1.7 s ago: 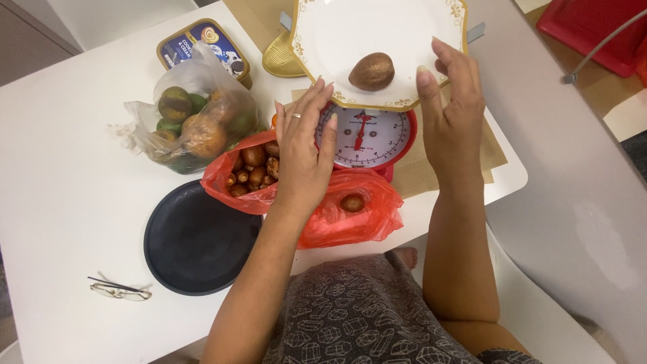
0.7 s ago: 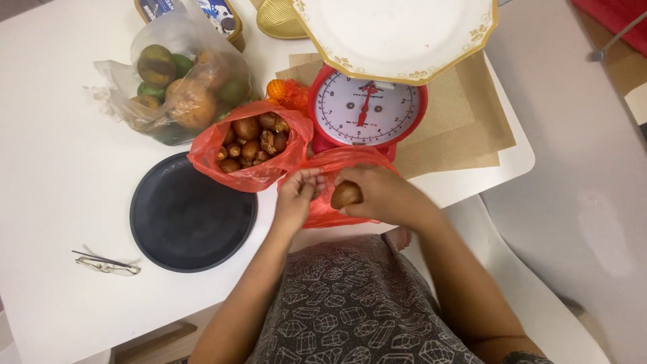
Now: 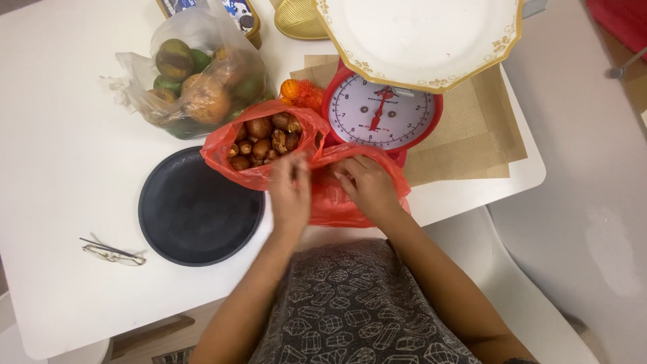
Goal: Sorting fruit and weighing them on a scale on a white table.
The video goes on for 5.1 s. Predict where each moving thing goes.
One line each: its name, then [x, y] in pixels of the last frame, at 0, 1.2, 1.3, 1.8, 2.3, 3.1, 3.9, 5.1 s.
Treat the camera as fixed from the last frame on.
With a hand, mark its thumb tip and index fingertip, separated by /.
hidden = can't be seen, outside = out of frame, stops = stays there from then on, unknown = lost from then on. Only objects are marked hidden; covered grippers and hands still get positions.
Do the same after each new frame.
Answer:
brown salak fruit: hidden [305, 130] [325, 117] [429, 18] [437, 2] [430, 12] [341, 197] hidden
red plastic bag: [354, 187] [380, 197] [380, 197] [380, 197] [380, 197] [380, 197] [348, 183] [351, 187]
left hand: [305, 164]/[307, 159] [311, 144]/[287, 112] [328, 140]/[307, 100] [398, 49]/outside [385, 48]/[385, 8] [367, 48]/[362, 14] [315, 190]/[322, 181] [268, 150]/[267, 139]
right hand: [338, 175]/[340, 168] [313, 151]/[315, 104] [319, 144]/[325, 90] [416, 28]/outside outside outside [340, 216]/[332, 187] [296, 179]/[299, 175]

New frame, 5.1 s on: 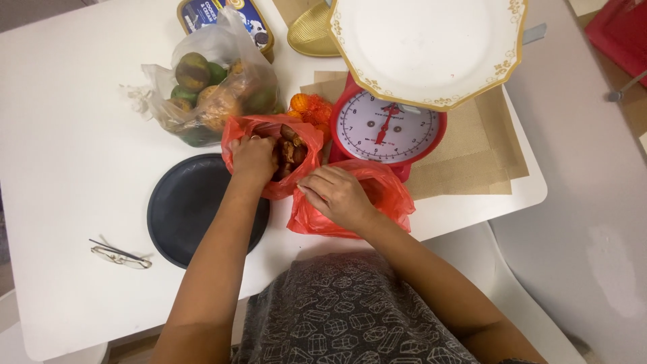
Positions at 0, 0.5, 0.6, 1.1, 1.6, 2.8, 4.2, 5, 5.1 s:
brown salak fruit: hidden hidden [276, 140] [403, 79] [438, 54] [444, 38] [343, 216] stops
brown salak fruit: hidden hidden hidden hidden hidden hidden [293, 139] [446, 53] [447, 42]
left hand: [273, 160]/[272, 149] [276, 162]/[268, 136] [285, 157]/[274, 130] [388, 119]/[390, 70] [384, 95]/[389, 60] [348, 120]/[350, 104] [304, 145]/[291, 128] [350, 141]/[347, 128] [341, 135]/[340, 126]
right hand: [301, 189]/[304, 185] [319, 179]/[318, 172] [320, 171]/[319, 157] [394, 94]/[413, 56] [430, 62]/[447, 39] [437, 55]/[450, 31] [346, 183]/[345, 175] [424, 76]/[445, 30] [431, 70]/[446, 32]

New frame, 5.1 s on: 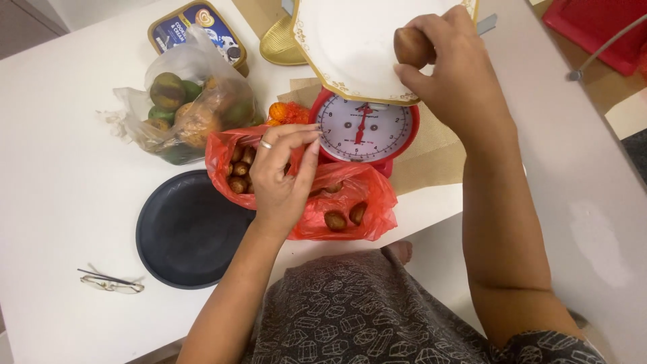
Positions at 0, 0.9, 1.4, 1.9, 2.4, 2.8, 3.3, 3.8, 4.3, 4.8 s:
brown salak fruit: [413, 47] [404, 48] [405, 46] [403, 47] [329, 203] [322, 202] [313, 202] stops
brown salak fruit: hidden hidden hidden hidden hidden hidden hidden hidden [398, 42] [372, 45]
red plastic bag: [241, 165] [241, 165] [241, 165] [241, 165] [241, 165] [253, 164] [257, 163] [240, 166] stops
left hand: [319, 145]/[316, 136] [302, 138]/[299, 134] [280, 141]/[277, 138] [271, 133]/[268, 127] [292, 164]/[295, 157] [243, 173]/[241, 163] [253, 171]/[246, 153] [250, 159]/[252, 149] [283, 126]/[301, 120] [235, 150]/[229, 142]
right hand: [402, 74]/[413, 37] [447, 19]/outside [394, 57]/[412, 21] [399, 61]/[408, 29] [328, 218]/[326, 195] [316, 216]/[316, 200] [268, 162]/[257, 146] [261, 161]/[246, 144] [383, 64]/[389, 21] [334, 83]/[335, 44]

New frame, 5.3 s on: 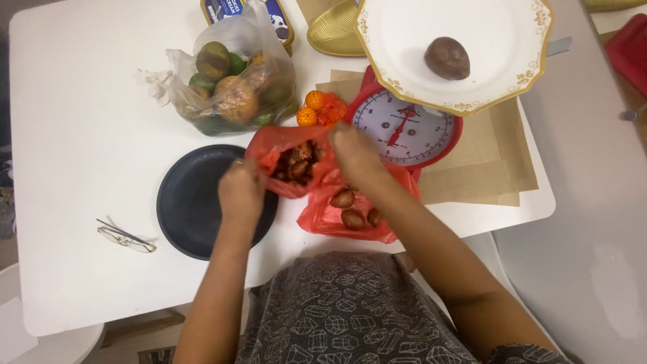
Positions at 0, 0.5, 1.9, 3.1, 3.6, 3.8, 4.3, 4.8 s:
mottled brown salak fruit: [302, 153] [302, 153] [302, 153] hidden [299, 153] [305, 149] [466, 46] [456, 56]
red plastic bag: [291, 160] [294, 150] [293, 147] [276, 157] [277, 145] [297, 142] stops
red plastic bag: [356, 205] [356, 205] [368, 195] [359, 199] stops
left hand: [261, 174]/[255, 174] [246, 162]/[249, 145] [343, 192]/[346, 193] [252, 170]/[241, 147] [294, 162]/[288, 148] [296, 152]/[293, 143] [391, 104]/[390, 76] [397, 98]/[395, 74]
right hand: [344, 155]/[337, 143] [347, 144]/[330, 114] [368, 194]/[366, 184] [305, 162]/[296, 141] [306, 167]/[303, 143] [306, 163]/[314, 140] [450, 64]/[488, 43] [441, 60]/[495, 25]

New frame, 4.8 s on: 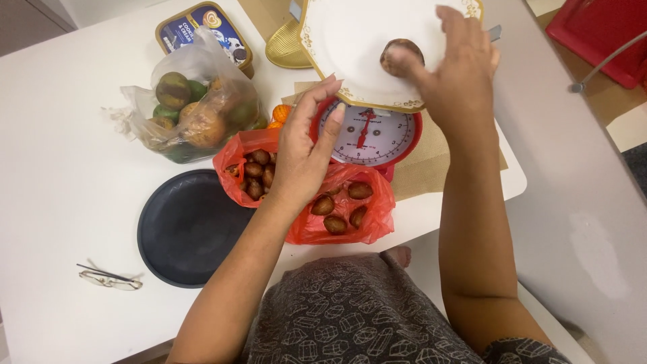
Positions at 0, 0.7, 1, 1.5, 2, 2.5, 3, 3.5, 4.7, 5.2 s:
mottled brown salak fruit: [401, 58] [391, 69] [395, 82] [336, 202] [341, 204] [349, 208] stops
brown salak fruit: hidden hidden hidden hidden hidden [353, 137] [401, 74] [393, 79] [342, 204] [344, 201]
left hand: [343, 110]/[340, 86] [328, 114]/[329, 92] [315, 164]/[320, 161] [279, 188]/[280, 189] [276, 182]/[273, 167] [348, 161]/[339, 132] [326, 128]/[327, 116] [313, 123]/[315, 114] [313, 192]/[317, 180] [253, 172]/[252, 161]
right hand: [387, 64]/[434, 23] [379, 85]/[392, 40] [385, 110]/[396, 72] [334, 212]/[333, 187] [319, 199]/[319, 188] [345, 152]/[352, 116] [393, 86]/[405, 62] [426, 56]/[436, 35] [340, 216]/[340, 202] [332, 195]/[335, 188]

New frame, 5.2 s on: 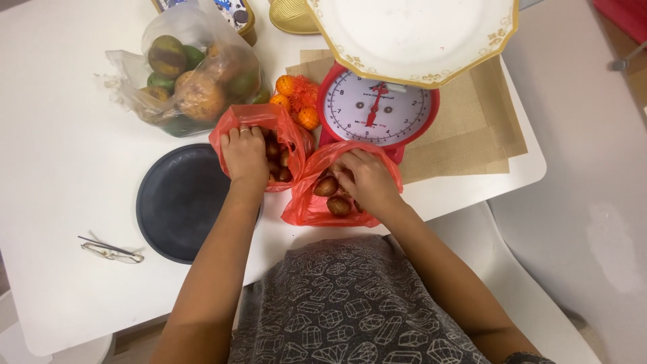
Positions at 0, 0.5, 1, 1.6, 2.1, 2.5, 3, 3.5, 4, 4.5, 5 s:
brown salak fruit: hidden [324, 161] [431, 34] [433, 32] [433, 32] [428, 30] [327, 180] [330, 179] [334, 178] [339, 176] [339, 176]
brown salak fruit: hidden hidden hidden hidden hidden hidden hidden hidden [299, 149] [428, 22] [431, 17]
left hand: [255, 148]/[254, 136] [318, 155]/[317, 143] [353, 107]/[359, 88] [342, 109]/[349, 93] [338, 112]/[344, 98] [327, 132]/[332, 121] [306, 182]/[308, 173] [272, 140]/[260, 121] [284, 121]/[294, 115] [377, 44]/[386, 3] [377, 43]/[387, 7]
right hand: [337, 175]/[340, 168] [321, 180]/[319, 143] [420, 58]/[432, 16] [423, 38]/outside [481, 27]/outside [416, 52]/[419, 15] [330, 194]/[323, 178] [316, 183]/[318, 178] [308, 168]/[308, 147] [414, 37]/outside [416, 26]/outside

